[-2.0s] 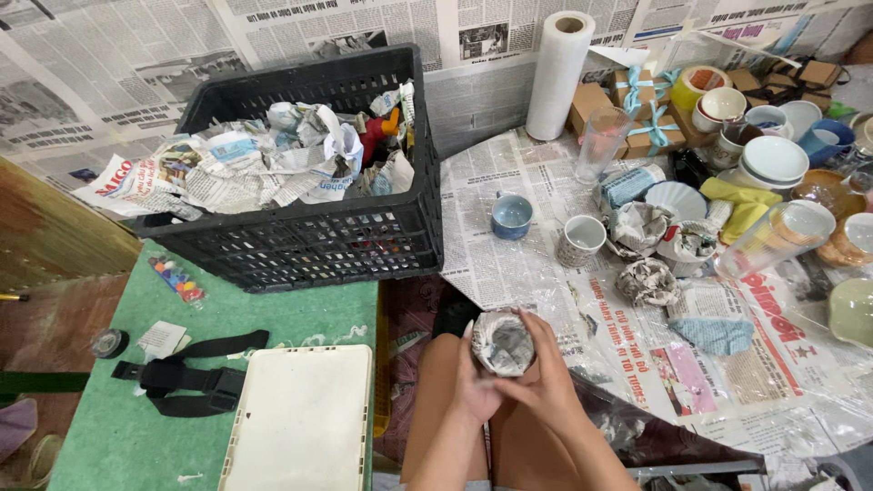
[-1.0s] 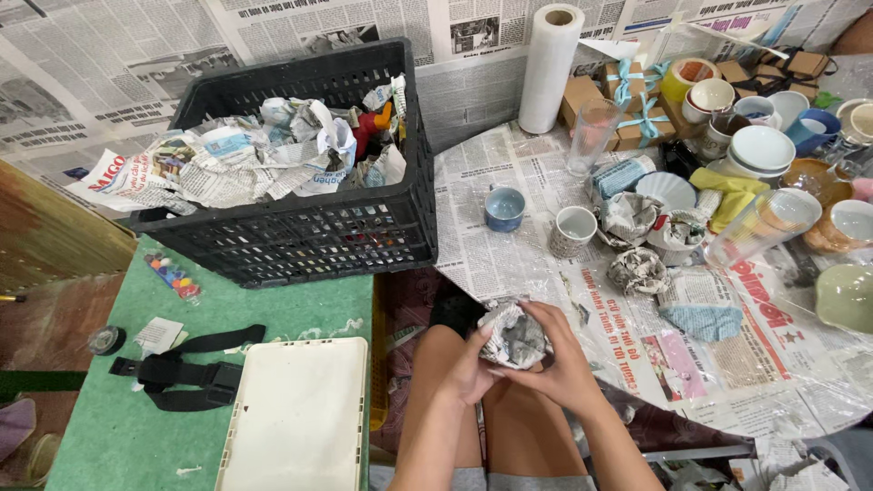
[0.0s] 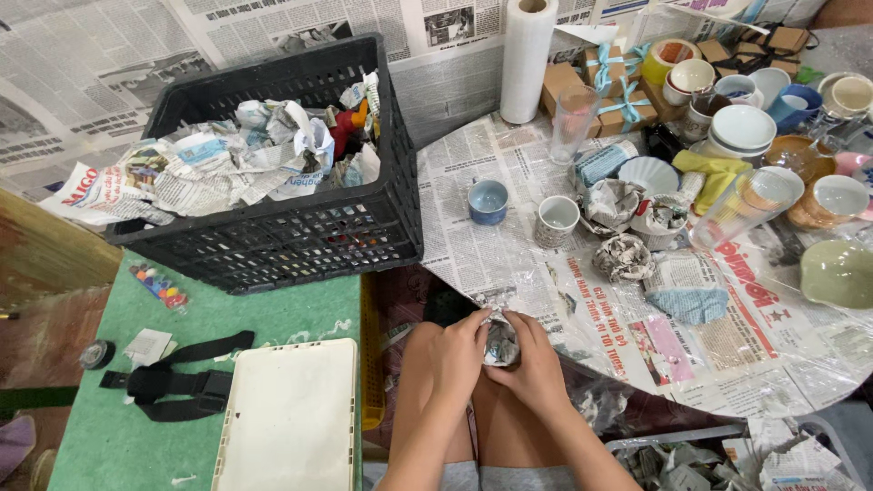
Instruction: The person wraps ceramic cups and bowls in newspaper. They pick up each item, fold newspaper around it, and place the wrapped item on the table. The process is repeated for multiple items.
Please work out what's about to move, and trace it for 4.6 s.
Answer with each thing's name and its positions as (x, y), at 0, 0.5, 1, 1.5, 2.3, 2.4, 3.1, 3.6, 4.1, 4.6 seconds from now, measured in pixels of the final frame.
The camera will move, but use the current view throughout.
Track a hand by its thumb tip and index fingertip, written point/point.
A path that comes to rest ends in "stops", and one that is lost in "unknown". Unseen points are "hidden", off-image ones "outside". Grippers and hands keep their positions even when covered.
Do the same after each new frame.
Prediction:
newspaper-wrapped cup: (499, 340) (686, 314) (692, 268) (683, 272) stops
green ceramic bowl with handle: (838, 274) (838, 274) (838, 274) (838, 274) (817, 311) (745, 318) (554, 291) stops
left hand: (489, 325)/(488, 309) (567, 331)/(576, 315) (617, 311)/(622, 298) (632, 306)/(635, 281) (626, 308)/(621, 287) (619, 308)/(617, 283) (547, 304)/(538, 297) (550, 307)/(532, 291) (618, 386)/(560, 352) (671, 458)/(639, 418)
right hand: (490, 367)/(508, 310) (660, 324)/(714, 296) (669, 278)/(721, 248) (802, 277)/(819, 278) (802, 341)/(775, 344) (752, 354)/(731, 362) (586, 295)/(581, 306) (611, 350)/(602, 339) (719, 479)/(739, 475) outside

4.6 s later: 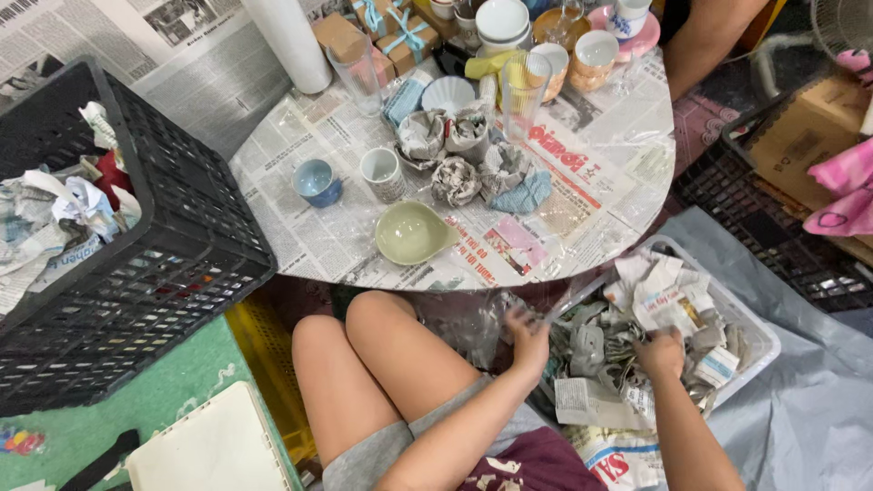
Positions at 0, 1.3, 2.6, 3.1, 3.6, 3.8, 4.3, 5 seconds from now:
white patterned cup: (382, 175) (382, 175) (382, 175) (382, 175) (382, 175) (382, 175) (376, 158) (395, 167)
newspaper sheet with green picture: hidden (439, 303) (365, 375) (359, 365) (310, 347) (343, 356) (350, 329) (351, 321)
left hand: (546, 316)/(517, 298) (360, 327)/(361, 315) (253, 362)/(226, 350) (311, 360)/(303, 346) (311, 338)/(235, 331) (377, 339)/(333, 288) (405, 333)/(369, 280) (409, 330)/(384, 274)
right hand: (620, 329)/(642, 315) (502, 276)/(502, 276) (434, 312)/(426, 306) (403, 304)/(405, 281) (385, 288)/(380, 258) (381, 292)/(371, 258) (361, 183)/(356, 163) (378, 207)/(389, 197)

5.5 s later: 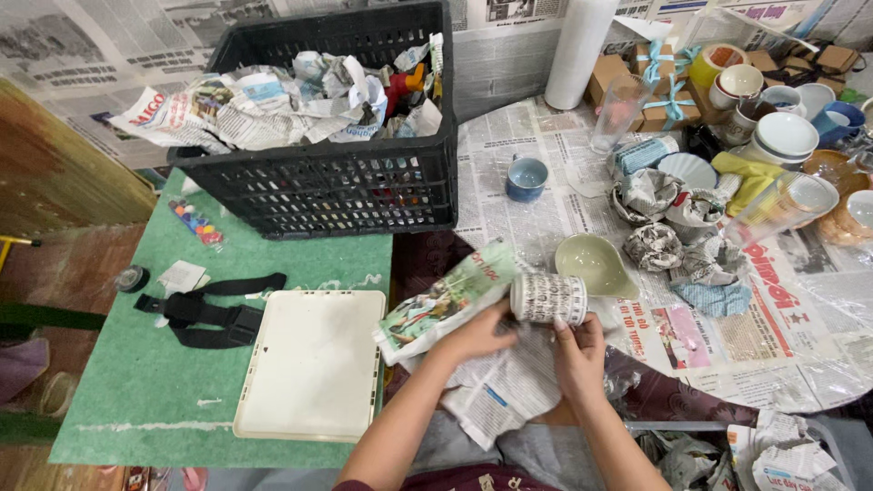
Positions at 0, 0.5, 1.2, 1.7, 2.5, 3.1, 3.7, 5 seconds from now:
white patterned cup: (548, 299) (532, 298) (519, 310) (492, 331) (518, 317) (496, 330) (513, 318) hidden
newspaper sheet with green picture: (480, 341) (458, 335) (491, 356) (471, 345) (487, 353) (485, 345) (506, 355) (523, 353)
left hand: (522, 339)/(526, 298) (518, 340)/(496, 300) (512, 368)/(517, 361) (448, 301)/(411, 267) (458, 293)/(417, 248) (456, 286)/(437, 267) (505, 337)/(498, 324) (528, 354)/(498, 291)
right hand: (560, 324)/(565, 317) (547, 318)/(553, 314) (536, 324)/(537, 314) (509, 343)/(512, 343) (535, 328)/(537, 324) (509, 330)/(511, 328) (516, 330)/(522, 316) (548, 339)/(554, 331)

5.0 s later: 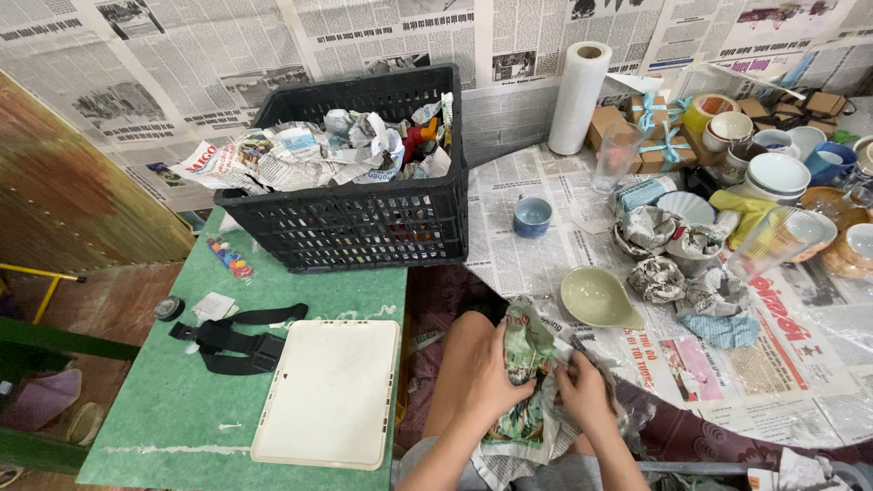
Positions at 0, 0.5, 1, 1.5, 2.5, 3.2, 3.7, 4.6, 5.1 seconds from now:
newspaper sheet with green picture: (529, 382) (520, 376) (517, 372) (514, 375) (516, 378) (531, 383) (529, 368) (493, 366) (510, 368)
left hand: (533, 380)/(503, 319) (517, 365)/(483, 313) (521, 352)/(482, 320) (504, 345)/(486, 331) (505, 352)/(482, 335) (513, 355)/(487, 317) (527, 361)/(496, 316) (479, 342)/(489, 339) (505, 346)/(507, 336)
right hand: (555, 369)/(561, 362) (545, 374)/(547, 361) (539, 360)/(543, 353) (531, 363)/(540, 359) (563, 363)/(579, 345) (585, 365)/(592, 356) (572, 380)/(574, 356) (491, 356)/(490, 320) (522, 360)/(522, 330)

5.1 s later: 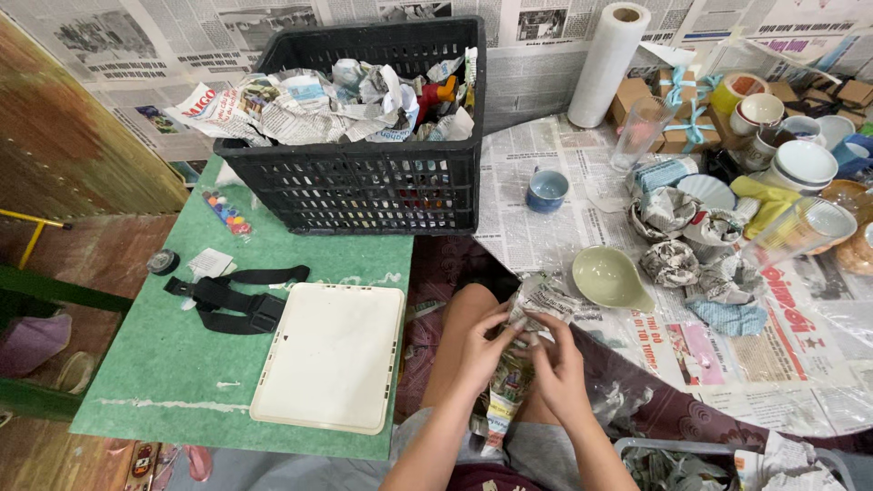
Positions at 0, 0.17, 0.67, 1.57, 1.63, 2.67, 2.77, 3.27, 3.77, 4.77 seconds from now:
newspaper sheet with green picture: (521, 348) (521, 351) (518, 346) (563, 305) (564, 306) (563, 320) (566, 322) (640, 293) (570, 314) (550, 315)
left hand: (516, 325)/(518, 315) (516, 321)/(520, 319) (504, 306)/(509, 305) (545, 271)/(523, 255) (545, 279)/(524, 265) (546, 296)/(535, 306) (548, 299)/(538, 299) (504, 324)/(525, 334) (521, 293)/(539, 286) (522, 329)/(528, 318)
right hand: (536, 341)/(538, 311) (542, 336)/(549, 305) (544, 351)/(561, 327) (543, 324)/(556, 297) (548, 322)/(560, 296) (564, 332)/(564, 303) (576, 336)/(572, 303) (596, 309)/(631, 287) (539, 349)/(563, 314) (530, 347)/(555, 313)

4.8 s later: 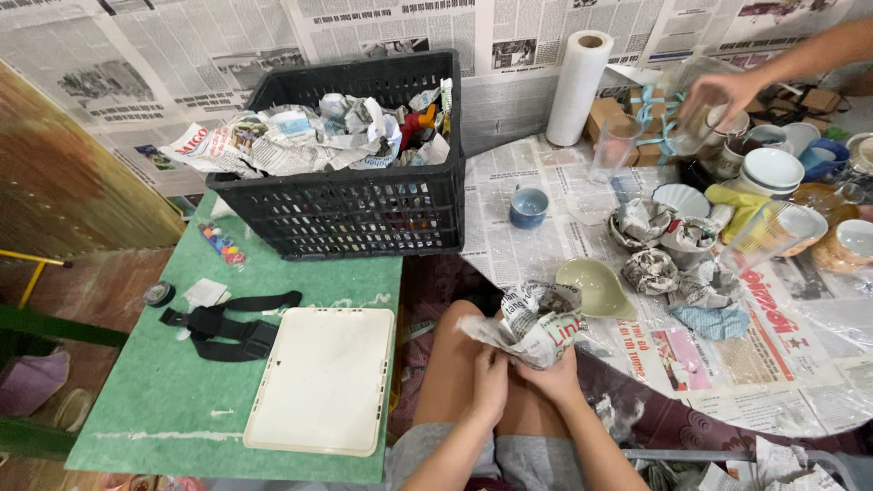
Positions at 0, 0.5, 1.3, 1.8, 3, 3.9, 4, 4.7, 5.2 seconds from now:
newspaper sheet with green picture: (532, 327) (523, 321) (542, 332) (536, 345) (539, 338) (545, 340) (543, 340) (538, 334) (526, 334)
left hand: (506, 343)/(512, 332) (506, 322)/(510, 308) (549, 363)/(535, 305) (530, 363)/(538, 340) (548, 368)/(528, 353) (543, 333)/(539, 316) (542, 336)/(540, 320) (554, 380)/(533, 347) (532, 365)/(526, 351)
right hand: (514, 360)/(538, 325) (516, 370)/(533, 314) (513, 373)/(517, 333) (507, 367)/(524, 319) (512, 355)/(530, 318) (515, 359)/(536, 320) (516, 360)/(539, 318) (510, 358)/(528, 320) (506, 374)/(523, 322)

